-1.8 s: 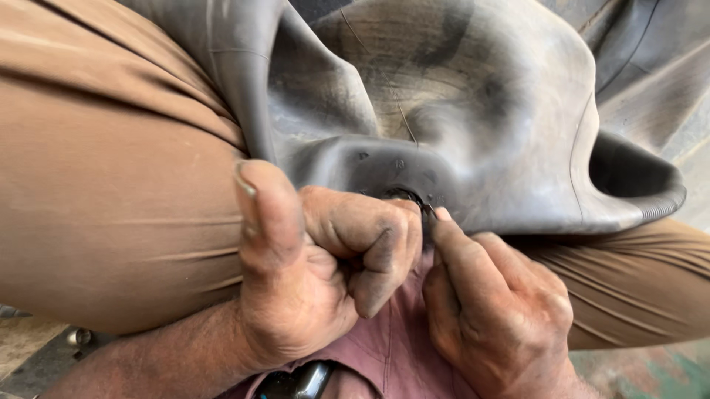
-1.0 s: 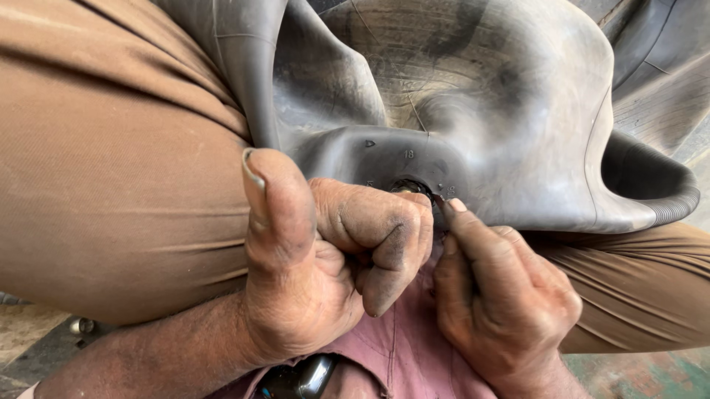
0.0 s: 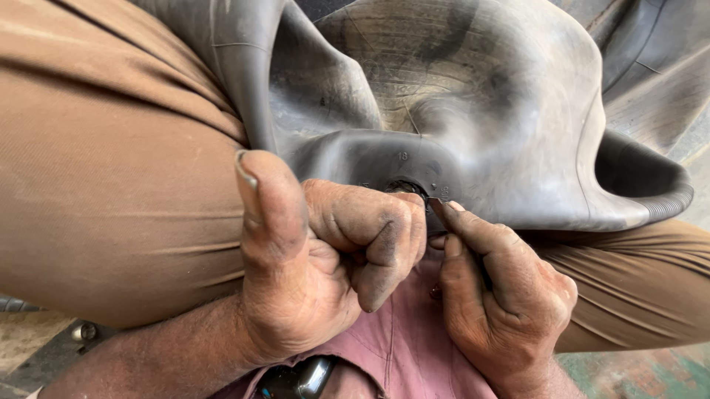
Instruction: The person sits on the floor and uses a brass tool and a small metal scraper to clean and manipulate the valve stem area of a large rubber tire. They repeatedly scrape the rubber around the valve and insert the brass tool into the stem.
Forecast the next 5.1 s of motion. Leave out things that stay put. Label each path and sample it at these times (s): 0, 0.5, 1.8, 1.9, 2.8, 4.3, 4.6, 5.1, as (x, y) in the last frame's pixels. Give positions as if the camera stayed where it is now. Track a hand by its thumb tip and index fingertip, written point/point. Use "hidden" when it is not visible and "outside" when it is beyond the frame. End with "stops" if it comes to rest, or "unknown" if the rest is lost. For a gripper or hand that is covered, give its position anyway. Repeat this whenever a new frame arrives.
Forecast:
left hand: (223, 151)/(342, 298) (232, 145)/(343, 294) (236, 149)/(339, 300) (228, 155)/(339, 301) (205, 152)/(331, 300) (235, 153)/(338, 301) (246, 165)/(337, 301) (226, 172)/(337, 302)
right hand: (455, 231)/(458, 206) (445, 245)/(447, 215) (472, 222)/(468, 198) (467, 218)/(463, 195) (469, 235)/(451, 212) (472, 229)/(460, 204) (467, 232)/(454, 211) (462, 221)/(456, 195)

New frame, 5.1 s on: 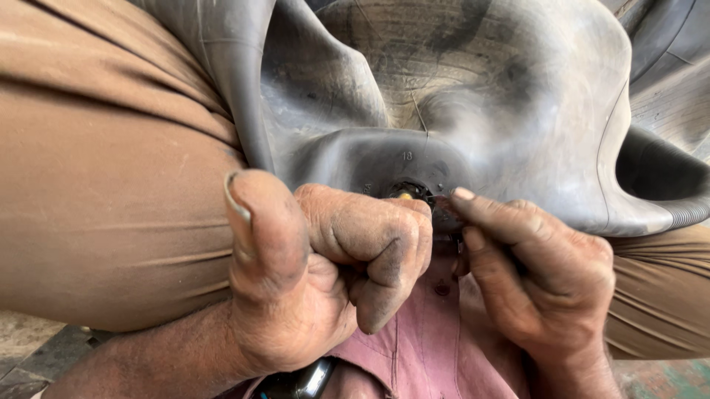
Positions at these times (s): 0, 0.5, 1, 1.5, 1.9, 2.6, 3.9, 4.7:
large grey rubber inner tube: (436, 111) (435, 108) (441, 105) (440, 107) (432, 111) (438, 113) (535, 71) (441, 76)
small metal scraper blade with yellow handle: (451, 208) (463, 211) (458, 204) (453, 211) (448, 222) (444, 220) (608, 200) (637, 199)
brass valve stem: (405, 197) (404, 197) (408, 195) (408, 197) (403, 199) (404, 200) hidden (439, 245)
left hand: (217, 183)/(340, 312) (219, 196)/(343, 312) (229, 182)/(343, 307) (222, 190)/(345, 315) (225, 200)/(346, 309) (231, 193)/(341, 308) (383, 70)/(450, 289) (387, 172)/(414, 103)
right hand: (472, 224)/(467, 197) (483, 232)/(472, 209) (480, 230)/(468, 209) (472, 226)/(464, 208) (473, 231)/(465, 207) (469, 237)/(455, 214) (624, 229)/(629, 200) (657, 227)/(663, 181)

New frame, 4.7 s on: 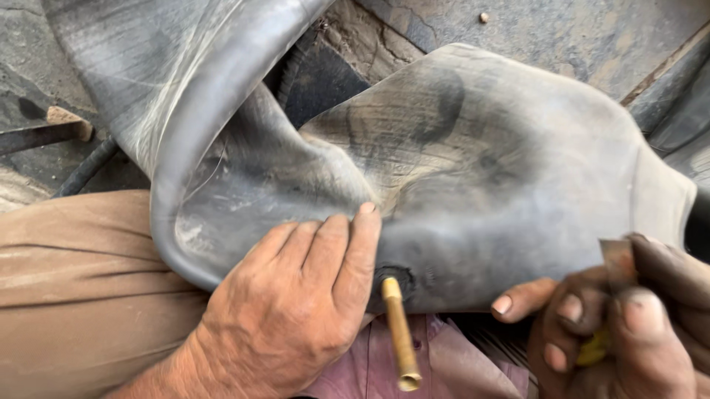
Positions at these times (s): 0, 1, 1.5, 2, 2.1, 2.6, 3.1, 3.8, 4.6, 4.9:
large grey rubber inner tube: (388, 177) (412, 203) (449, 258) (389, 155) (377, 74) outside outside (406, 83) outside outside
small metal scraper blade with yellow handle: (619, 277) (580, 253) (591, 249) outside outside hidden outside outside (698, 336) (680, 319)
brass valve stem: (401, 334) hidden hidden hidden hidden hidden hidden (446, 145) hidden hidden
left hand: (354, 263)/(364, 205) (398, 354)/outside (363, 270)/(422, 257) (478, 121)/(413, 97) (473, 72)/(408, 43) (504, 53)/(458, 42) (465, 113)/(492, 58) (501, 123)/(464, 134) (608, 16)/(583, 12) (545, 26)/(515, 31)
right hand: (646, 310)/(646, 255) (597, 288)/(592, 254) (608, 264)/(602, 227) outside outside unknown

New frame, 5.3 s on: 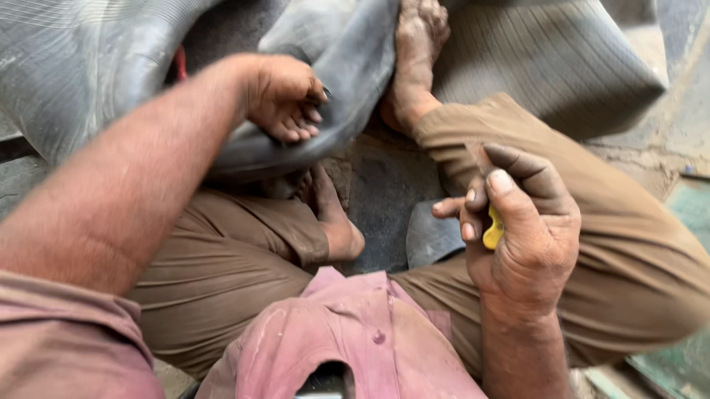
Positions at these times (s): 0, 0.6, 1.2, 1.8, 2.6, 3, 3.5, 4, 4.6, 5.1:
large grey rubber inner tube: (333, 55) (306, 98) (297, 105) (294, 116) (282, 114) (282, 114) (285, 116) (281, 114) (282, 109) (280, 106)
small metal scraper blade with yellow handle: (487, 172) (438, 155) (392, 128) (376, 124) (377, 121) (364, 120) (369, 129) (365, 120) (375, 141) (370, 132)
brass valve stem: hidden (378, 168) (356, 151) (352, 153) (340, 147) (340, 148) (344, 151) (341, 150) stops
left hand: (330, 95)/(323, 117) (395, 176)/(373, 208) (380, 154)/(363, 187) (373, 159)/(352, 193) (360, 149)/(342, 188) (360, 150)/(344, 188) (365, 155)/(343, 191) (361, 153)/(342, 192) stops
right hand: (501, 177)/(490, 152) (444, 164)/(436, 146) (400, 137)/(404, 120) (382, 128)/(381, 116) (383, 121)/(386, 115) (366, 122)/(370, 115) (372, 138)/(387, 146) (368, 125)/(372, 123) (377, 143)/(387, 152) (372, 133)/(380, 137)

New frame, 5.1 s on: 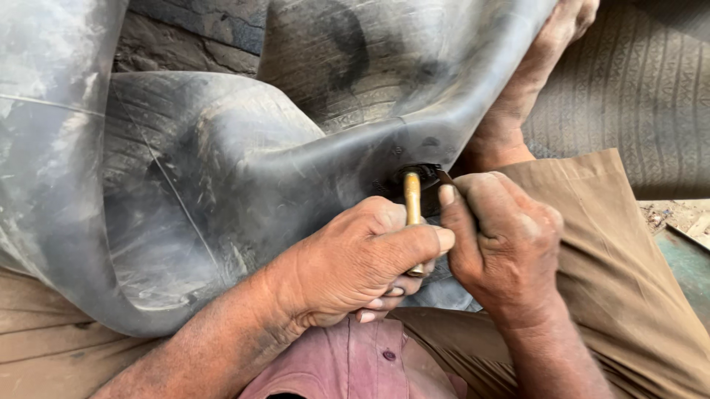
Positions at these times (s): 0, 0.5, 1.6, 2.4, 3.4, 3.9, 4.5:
large grey rubber inner tube: (330, 127) (344, 120) (333, 191) (342, 141) (361, 164) (446, 101) (423, 107)
small metal scraper blade with yellow handle: (446, 180) (446, 178) (478, 173) (464, 179) (467, 173) (488, 181) (461, 167)
brass valve stem: (414, 217) (418, 202) (472, 227) (461, 234) (473, 253) hidden hidden
left hand: (448, 236)/(412, 279) (446, 222)/(410, 265) (420, 57)/(440, 214) (404, 66)/(447, 217) (445, 56)/(430, 242) (374, 24)/(420, 240) (347, 69)/(403, 248)
right hand: (449, 184)/(458, 190) (448, 187)/(448, 202) (480, 189)/(465, 196) (458, 186)/(450, 199) (470, 188)/(460, 198) (487, 199)/(467, 211) (462, 178)/(470, 199)

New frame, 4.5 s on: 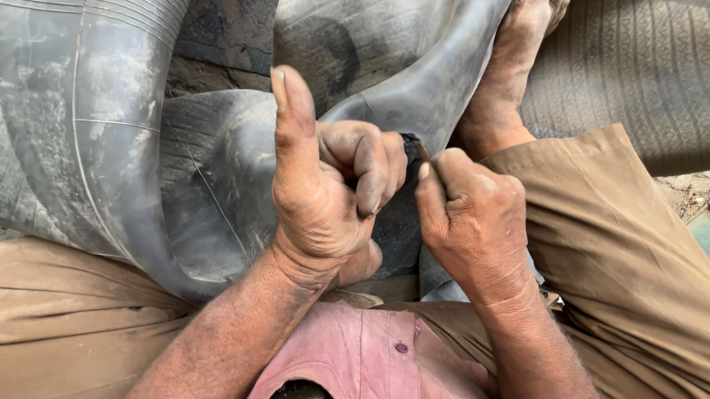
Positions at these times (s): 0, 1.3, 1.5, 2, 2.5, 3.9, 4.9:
large grey rubber inner tube: (327, 100) (319, 102) (315, 105) (313, 116) (318, 103) (368, 161) (317, 162)
small metal scraper blade with yellow handle: (425, 156) (415, 171) (427, 170) (464, 172) hidden hidden (469, 217)
brass valve stem: hidden hidden (379, 157) (362, 175) (342, 193) hidden (391, 208)
left hand: (265, 83)/(347, 212) (243, 113)/(321, 218) (218, 116)/(306, 218) (339, 127)/(374, 221) (290, 110)/(347, 218) (413, 231)/(392, 207) (388, 231)/(375, 250)
right hand: (426, 165)/(440, 184) (417, 183)/(417, 203) (431, 185)/(433, 199) (477, 159)/(469, 181) (410, 11)/(407, 15) (491, 76)/(482, 65) (477, 219)/(472, 216)

